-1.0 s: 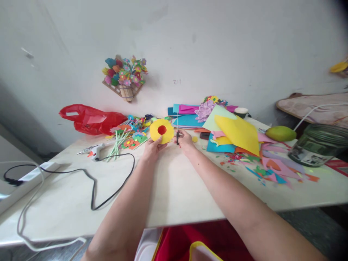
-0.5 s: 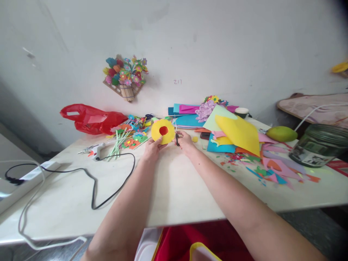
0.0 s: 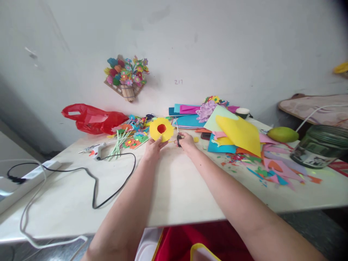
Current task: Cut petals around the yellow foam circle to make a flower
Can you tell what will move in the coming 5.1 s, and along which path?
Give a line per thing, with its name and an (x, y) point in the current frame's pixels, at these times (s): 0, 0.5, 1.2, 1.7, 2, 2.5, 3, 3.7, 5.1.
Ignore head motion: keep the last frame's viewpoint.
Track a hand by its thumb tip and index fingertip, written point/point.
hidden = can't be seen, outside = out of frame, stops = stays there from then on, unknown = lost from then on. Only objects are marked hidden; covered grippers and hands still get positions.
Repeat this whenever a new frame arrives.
yellow foam flower with red center: (162, 129) (159, 129) (154, 128) (158, 128) stops
black-handled scissors: (178, 134) (181, 134) (182, 142) (178, 146) (177, 145) (174, 144) stops
left hand: (163, 136)/(162, 134) (157, 135)/(157, 133) (153, 134)/(151, 130) (155, 136)/(155, 132) (155, 136)/(154, 133) (156, 137)/(154, 136) stops
right hand: (176, 142)/(176, 134) (177, 140)/(179, 137) (182, 146)/(183, 149) (177, 149)/(182, 152) (175, 149)/(180, 152) (172, 148)/(175, 150) (171, 148)/(175, 150) (171, 148)/(174, 150) (174, 147)/(173, 149)

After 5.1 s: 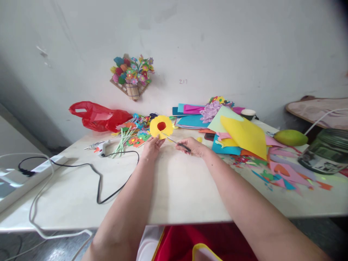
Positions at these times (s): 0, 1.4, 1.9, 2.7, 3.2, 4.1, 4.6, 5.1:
right hand: (177, 146)/(176, 148) (180, 147)/(178, 149) (179, 149)/(178, 150) (174, 146)/(174, 147) (170, 148)/(173, 145) (169, 146)/(172, 144) (169, 146)/(172, 143) (170, 142)/(172, 141)

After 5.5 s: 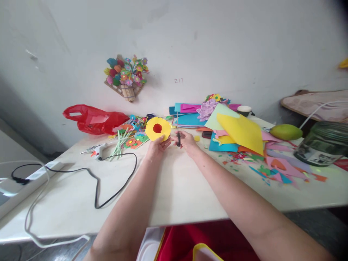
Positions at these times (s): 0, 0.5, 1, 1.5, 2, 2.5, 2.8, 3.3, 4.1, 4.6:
black-handled scissors: (178, 133) (179, 132) (179, 132) (180, 135) (181, 141) (180, 143) stops
left hand: (164, 136)/(165, 134) (168, 138)/(168, 136) (170, 139)/(170, 138) (164, 136)/(164, 135) (159, 134)/(159, 130) (161, 137)/(161, 133) (161, 138)/(162, 133) (161, 138)/(161, 132) (161, 138)/(162, 133) (160, 138)/(162, 136)
right hand: (170, 137)/(174, 133) (172, 135)/(176, 131) (173, 137)/(176, 131) (174, 135)/(176, 136) (180, 144)/(183, 148) (179, 146)/(180, 149) stops

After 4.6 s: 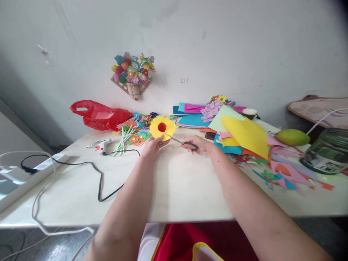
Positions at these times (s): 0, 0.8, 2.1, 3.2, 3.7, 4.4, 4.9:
yellow foam flower with red center: (162, 128) (162, 128) (156, 128) (156, 127) (156, 127) (153, 127) (160, 128)
black-handled scissors: (183, 143) (183, 144) (179, 142) (175, 141) (174, 140) (177, 136) (180, 143)
left hand: (164, 136)/(165, 134) (164, 137)/(165, 136) (163, 134)/(162, 130) (164, 134)/(163, 130) (164, 134)/(162, 130) (160, 133)/(159, 129) (165, 136)/(165, 132)
right hand: (182, 148)/(181, 149) (182, 148)/(182, 149) (174, 147)/(175, 146) (170, 146)/(174, 146) (170, 146)/(173, 146) (173, 141)/(176, 140) (183, 146)/(184, 145)

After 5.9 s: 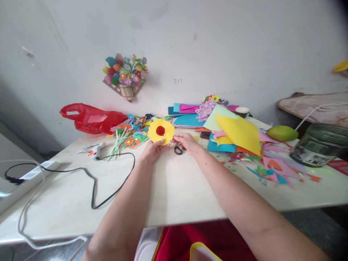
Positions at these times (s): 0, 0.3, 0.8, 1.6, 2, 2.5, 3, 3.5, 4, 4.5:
yellow foam flower with red center: (160, 131) (160, 131) (159, 130) (155, 129) (154, 128) (149, 128) (150, 128) (153, 128) stops
black-handled scissors: (177, 146) (177, 146) (177, 146) (177, 146) (174, 144) (175, 140) (174, 139) (174, 143) stops
left hand: (165, 141)/(166, 136) (164, 140)/(164, 135) (163, 138)/(163, 135) (160, 137)/(161, 136) (159, 136)/(161, 136) (155, 135)/(155, 134) (156, 135)/(156, 135) stops
right hand: (174, 138)/(173, 140) (174, 138)/(174, 140) (180, 139)/(179, 141) (182, 147)/(182, 143) (177, 148)/(179, 146) (180, 145)/(179, 145) (173, 139)/(176, 144) (173, 144)/(177, 148) stops

